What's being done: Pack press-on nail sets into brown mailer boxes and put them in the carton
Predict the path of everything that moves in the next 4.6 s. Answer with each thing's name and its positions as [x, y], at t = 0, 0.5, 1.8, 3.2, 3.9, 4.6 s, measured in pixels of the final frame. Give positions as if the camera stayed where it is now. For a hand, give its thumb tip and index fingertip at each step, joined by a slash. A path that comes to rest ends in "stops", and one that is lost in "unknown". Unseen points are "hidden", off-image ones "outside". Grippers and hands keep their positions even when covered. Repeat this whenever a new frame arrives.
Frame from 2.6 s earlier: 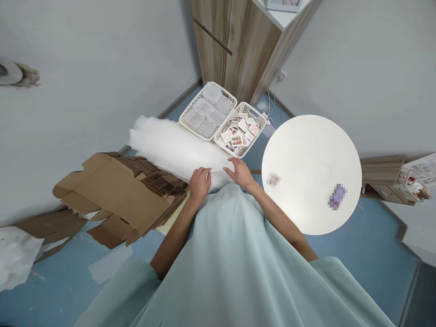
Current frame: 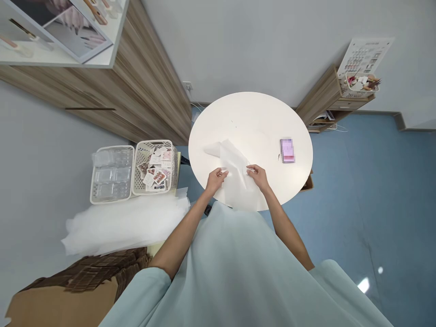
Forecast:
small clear case of press-on nails: hidden hidden [218, 182] [236, 185] [234, 186] [233, 188]
white foam wrapping sheet: [236, 173] [235, 173] [239, 169] [239, 164] [231, 160] [232, 161]
left hand: [230, 171]/[227, 170] [222, 180]/[221, 177] [215, 189]/[219, 178] [231, 192]/[237, 179] [228, 185]/[227, 186] [226, 187]/[226, 190]
right hand: [248, 171]/[246, 168] [254, 170]/[253, 167] [255, 172]/[257, 169] [250, 189]/[250, 190] [228, 193]/[228, 196] [238, 186]/[240, 187]

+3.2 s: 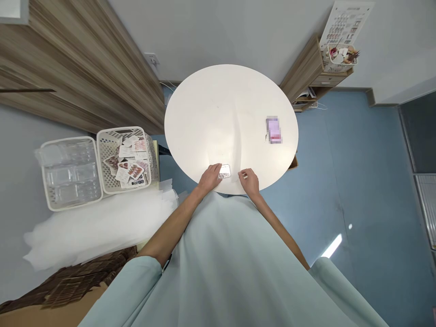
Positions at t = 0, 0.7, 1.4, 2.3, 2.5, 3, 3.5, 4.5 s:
white foam wrapping sheet: [225, 148] [216, 145] [218, 147] [218, 150] [218, 152] [216, 149] [214, 146] [216, 156]
left hand: [220, 178]/[224, 165] [215, 172]/[215, 174] [214, 174]/[214, 177] [219, 185]/[226, 172] [219, 184]/[225, 171] [219, 173]/[215, 163] [213, 170]/[208, 158] [216, 181]/[219, 169]
right hand: [240, 173]/[239, 174] [217, 180]/[217, 183] [226, 171]/[229, 173] [230, 172]/[230, 173] [235, 178]/[227, 169] [228, 169]/[226, 165] [225, 162]/[226, 162] [222, 180]/[220, 171]

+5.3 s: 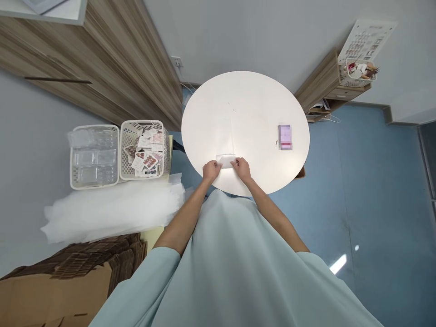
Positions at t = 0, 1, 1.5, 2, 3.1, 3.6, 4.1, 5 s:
white foam wrapping sheet: [225, 152] [223, 162] [224, 164] [222, 154] [223, 164] [222, 159] [222, 161] [227, 162]
left hand: [221, 164]/[219, 167] [223, 186]/[224, 171] [223, 182]/[224, 170] [219, 164]/[216, 169] [224, 175]/[223, 168] [219, 164]/[215, 163] [217, 166]/[223, 161] [228, 166]/[223, 163]
right hand: [232, 161]/[233, 162] [232, 181]/[230, 171] [228, 181]/[228, 171] [229, 163]/[231, 166] [227, 175]/[226, 169] [229, 162]/[230, 158] [224, 171]/[223, 162] [233, 161]/[231, 164]

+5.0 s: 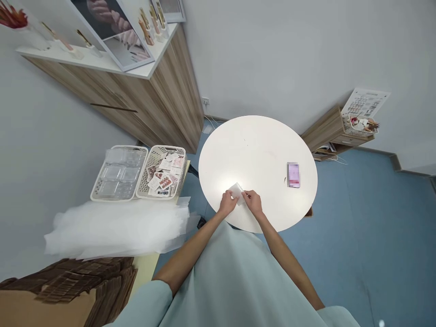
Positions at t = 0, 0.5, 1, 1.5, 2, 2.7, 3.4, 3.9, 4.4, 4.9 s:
white foam wrapping sheet: [236, 193] [228, 195] [218, 197] stops
brown cardboard mailer box: [37, 309] [37, 309] [37, 309] [37, 309] [37, 309] [35, 326] outside [109, 233] [251, 186] [254, 188]
left hand: [237, 197]/[233, 193] [223, 201]/[224, 192] [211, 203]/[213, 195] [204, 227]/[204, 219] [98, 313]/[98, 306] outside/[90, 317] outside [101, 306]/[111, 290] [255, 208]/[266, 204] [255, 213]/[262, 207]
right hand: [243, 193]/[241, 195] [234, 196]/[233, 192] [229, 200]/[229, 195] [215, 219]/[211, 217] [169, 263]/[169, 259] [105, 313]/[97, 303] [103, 312]/[98, 301] [153, 256]/[171, 242] [278, 197]/[277, 202] [275, 202]/[277, 207]

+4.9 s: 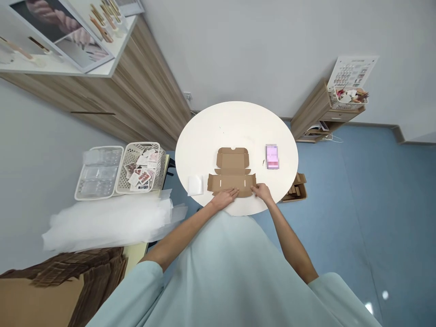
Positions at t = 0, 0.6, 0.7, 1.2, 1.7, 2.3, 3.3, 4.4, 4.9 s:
left hand: [232, 199]/[240, 192] [218, 197]/[223, 196] [217, 198]/[223, 196] [216, 191]/[216, 182] [215, 190]/[219, 182] [216, 188]/[214, 187] [218, 191]/[218, 190] stops
right hand: [252, 186]/[254, 191] [238, 173]/[240, 169] [237, 175]/[239, 169] [236, 199]/[240, 174] [235, 197]/[240, 175] [234, 197]/[239, 175] [232, 198]/[237, 175] [241, 189]/[243, 192] [247, 188]/[245, 189]

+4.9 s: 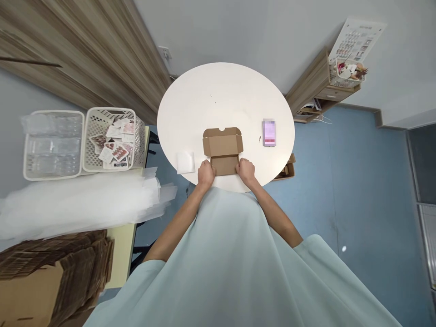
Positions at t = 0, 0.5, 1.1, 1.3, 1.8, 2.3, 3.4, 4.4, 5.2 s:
white foam wrapping sheet: [185, 163] [185, 163] [186, 161] [189, 161] [213, 158] [226, 164] [226, 167] hidden hidden
left hand: [211, 168]/[211, 166] [212, 164]/[207, 164] [188, 165]/[177, 166] [189, 164]/[180, 162] [205, 160]/[205, 153] [219, 161]/[215, 156] [211, 143]/[204, 133] [216, 153]/[212, 138] [213, 166]/[217, 158]
right hand: [242, 166]/[239, 167] [238, 165]/[242, 170] [240, 165]/[243, 172] [241, 164]/[243, 170] [234, 159]/[235, 147] [234, 162]/[232, 156] [244, 144]/[248, 140] [243, 154]/[242, 141] [244, 168]/[240, 161]

